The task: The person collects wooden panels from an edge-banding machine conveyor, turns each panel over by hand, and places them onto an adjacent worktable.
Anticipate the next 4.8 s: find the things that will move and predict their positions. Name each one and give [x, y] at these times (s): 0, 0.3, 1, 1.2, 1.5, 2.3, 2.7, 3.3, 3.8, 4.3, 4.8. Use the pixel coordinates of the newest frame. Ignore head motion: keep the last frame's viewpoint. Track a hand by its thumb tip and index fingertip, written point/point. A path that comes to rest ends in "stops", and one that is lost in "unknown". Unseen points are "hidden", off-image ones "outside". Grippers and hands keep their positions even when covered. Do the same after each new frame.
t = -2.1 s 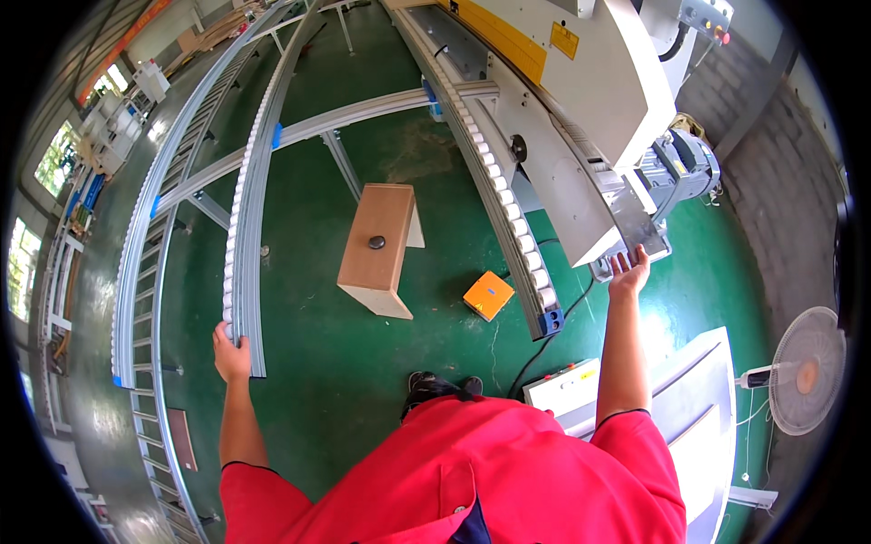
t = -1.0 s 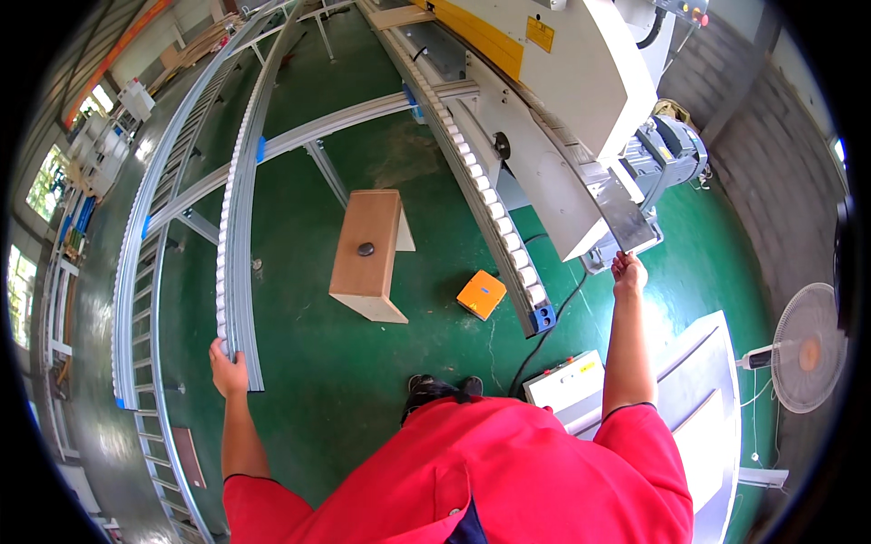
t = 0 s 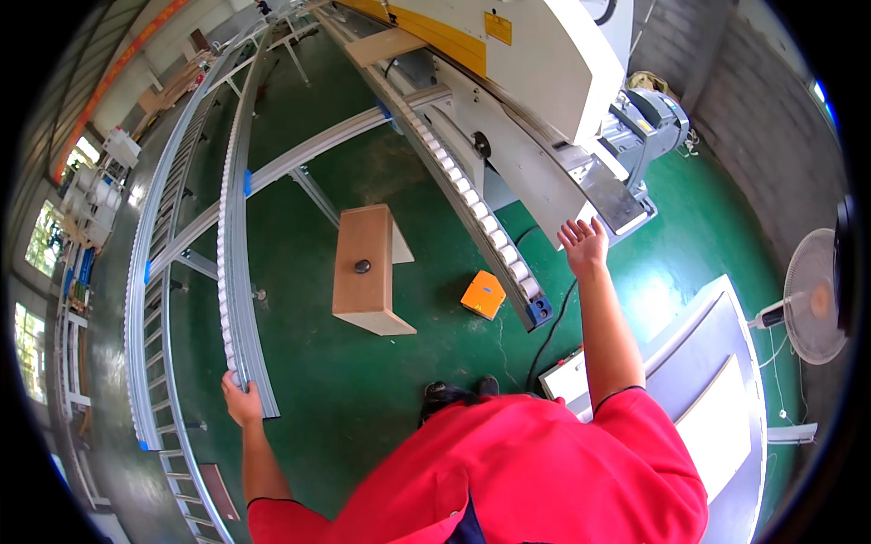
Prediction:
square wooden panel with label and drilled holes: [385, 46] [385, 46] [385, 46] [385, 46] [385, 46] [385, 46] [506, 141] [593, 260] [661, 411] outside outside
left hand: [246, 384]/[229, 373] [249, 385]/[231, 374] [251, 385]/[233, 373] [252, 386]/[234, 374] [253, 385]/[234, 374] [248, 388]/[230, 376] [246, 386]/[228, 374] [249, 370]/[231, 360] [475, 315]/[502, 321] [478, 374]/[495, 376] [475, 431]/[493, 431]
right hand: [592, 217]/[575, 219] [586, 218]/[569, 221] [571, 210]/[556, 215] [569, 209]/[554, 214] [565, 204]/[552, 210] [536, 178]/[526, 189] [557, 202]/[548, 201] [614, 316]/[605, 305] [617, 478]/[635, 451] [556, 532]/[569, 525] outside

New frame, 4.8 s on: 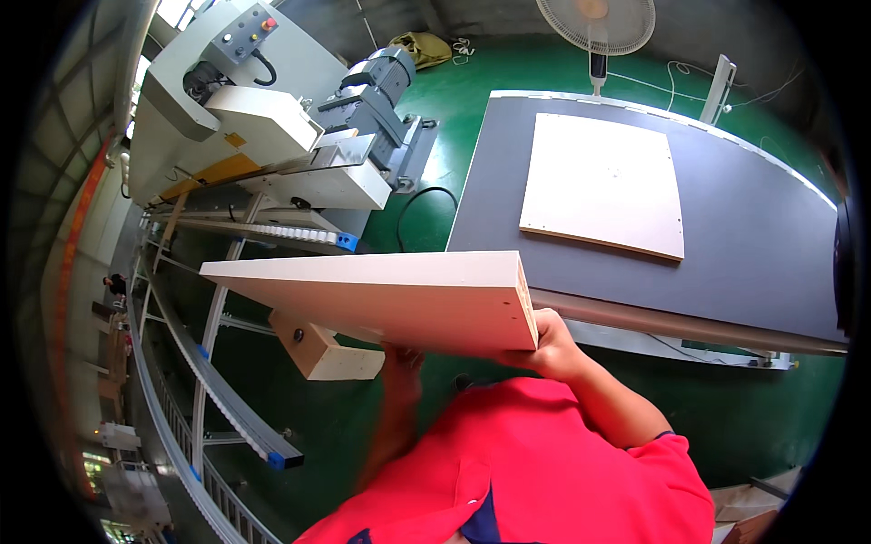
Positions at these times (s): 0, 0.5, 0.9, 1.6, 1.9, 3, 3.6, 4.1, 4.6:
square wooden panel with label and drilled holes: [388, 299] [588, 221] [599, 210] [606, 192] [605, 183] [597, 151] stops
left hand: [381, 340]/[402, 333] [451, 324]/[464, 322] [510, 260]/[508, 258] [528, 255]/[516, 252] [558, 249]/[526, 211] [457, 391]/[450, 390] [414, 409]/[416, 412] [460, 456]/[462, 456] [433, 442]/[431, 441]
right hand: [504, 357]/[491, 340] [635, 266]/[632, 249] [668, 219]/[657, 217] [685, 201]/[694, 197] [670, 209]/[683, 199] [581, 173]/[585, 150] [384, 200]/[386, 192] [316, 205]/[323, 206] [285, 207]/[295, 211]

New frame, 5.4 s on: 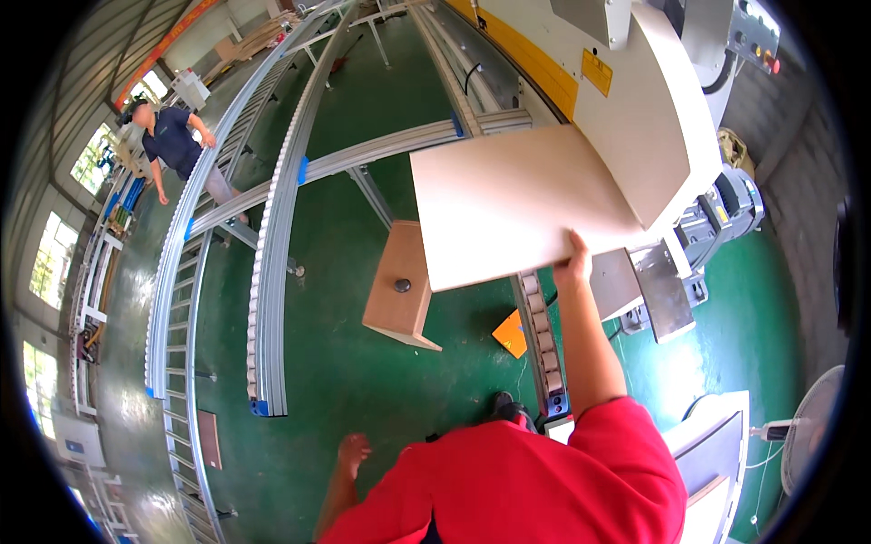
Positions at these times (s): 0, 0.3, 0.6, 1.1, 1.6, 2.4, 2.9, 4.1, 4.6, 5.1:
plain rectangular wooden panel: [517, 204] [545, 246] [542, 334] [535, 515] outside outside hidden hidden hidden hidden
left hand: [362, 436]/[363, 435] [375, 345]/[381, 345] [444, 298]/[458, 301] [446, 364]/[456, 363] [460, 404]/[495, 405] [506, 507]/[517, 515] outside/[591, 543] outside outside outside
right hand: [573, 230]/[572, 229] [592, 272]/[590, 267] [616, 347]/[610, 337] [580, 485]/[587, 470] outside outside unknown

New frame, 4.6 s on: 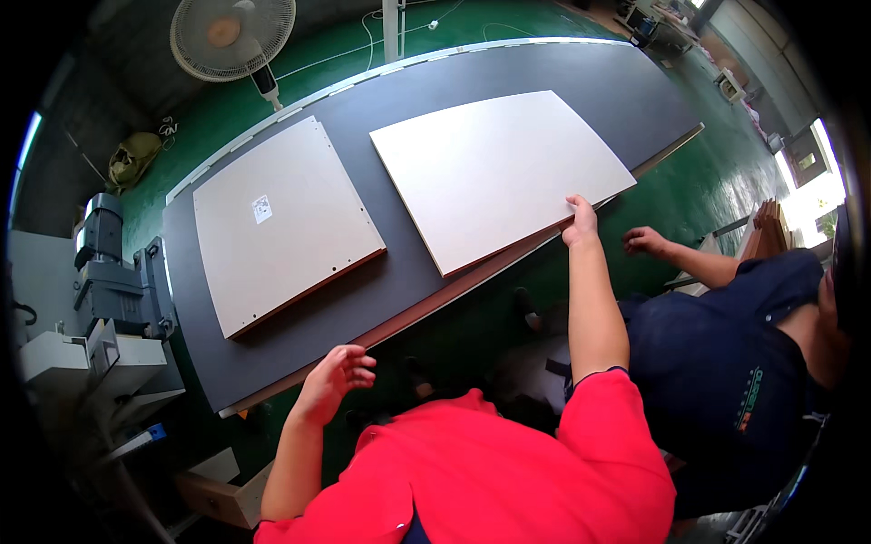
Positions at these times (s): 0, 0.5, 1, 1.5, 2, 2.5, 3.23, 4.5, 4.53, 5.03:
plain rectangular wooden panel: [497, 174] [492, 176] [470, 186] stops
narrow wooden strip panel: hidden hidden [83, 468] [83, 468] [83, 468] [83, 468] [97, 423] [113, 389] [118, 385] [198, 342]
left hand: [341, 350]/[363, 352] [325, 396]/[350, 396] [310, 424]/[327, 419] [247, 431]/[257, 428] [199, 423]/[207, 420] [166, 415]/[155, 422] [130, 427]/[111, 430] [192, 399]/[160, 380] [193, 397]/[162, 378] [223, 423]/[229, 385]
right hand: [568, 194]/[563, 192] [558, 206]/[558, 209] [497, 236]/[513, 227] [355, 337]/[353, 320] [307, 386]/[305, 376] [380, 357]/[376, 350] [347, 401]/[343, 395] [274, 328]/[270, 317] [280, 327]/[274, 315] [315, 297]/[304, 269]

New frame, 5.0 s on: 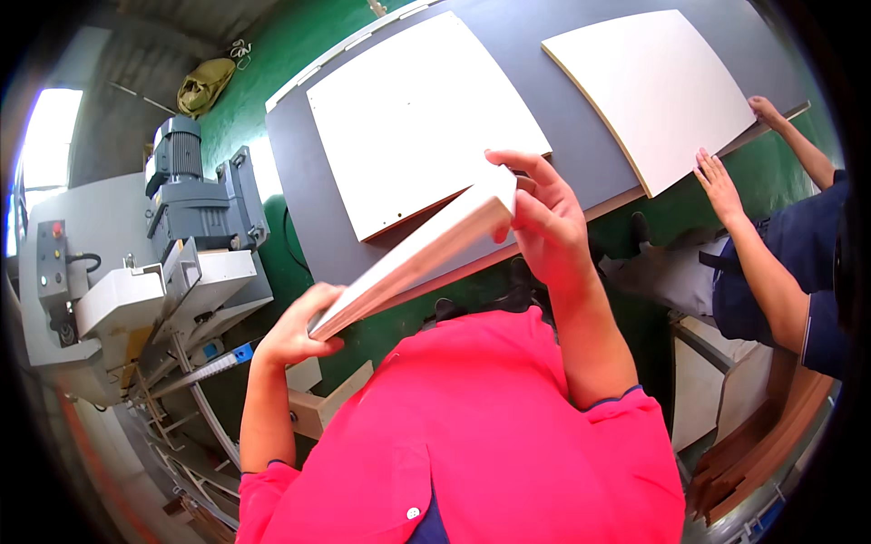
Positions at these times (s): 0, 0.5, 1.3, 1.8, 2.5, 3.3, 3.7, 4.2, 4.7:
narrow wooden strip panel: [415, 258] [446, 268] [410, 299] [397, 323] [455, 284] [429, 146] [423, 155] [345, 185] [345, 185]
narrow wooden strip panel: hidden hidden hidden [157, 398] [157, 398] [157, 398] [157, 398] [157, 398] [168, 378]
left hand: [338, 345]/[348, 298] [326, 363]/[378, 350] [351, 364]/[387, 356] [354, 370]/[387, 361] [391, 344]/[392, 313] [450, 171]/[411, 124] [475, 164]/[433, 120] [262, 323]/[254, 328] [216, 350]/[190, 361]
right hand: [513, 190]/[491, 153] [535, 171]/[510, 178] [504, 181]/[519, 204] [493, 189]/[497, 201] [570, 189]/[558, 195] unknown

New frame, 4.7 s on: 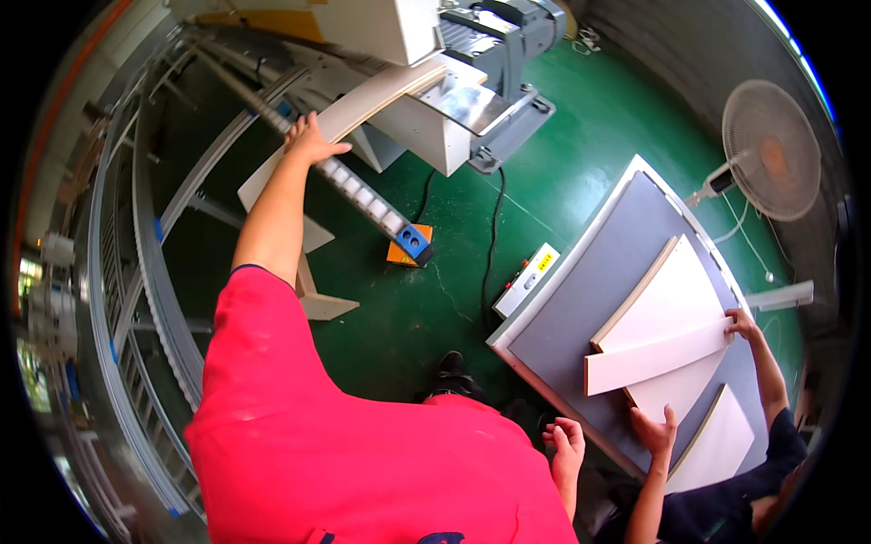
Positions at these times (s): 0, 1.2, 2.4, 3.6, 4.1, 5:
narrow wooden strip panel: [340, 120] [700, 398] [638, 419] [612, 409] [622, 416] [713, 476]
left hand: [345, 149]/[310, 110] [510, 342]/[533, 278] [525, 420]/[564, 369] [545, 426]/[582, 378] [575, 428]/[615, 383] [549, 436]/[562, 421]
right hand: [557, 427]/[556, 420] [686, 394]/[690, 374] [675, 421]/[675, 411] [674, 441]/[674, 426] [627, 458]/[626, 442] [593, 475]/[590, 464]

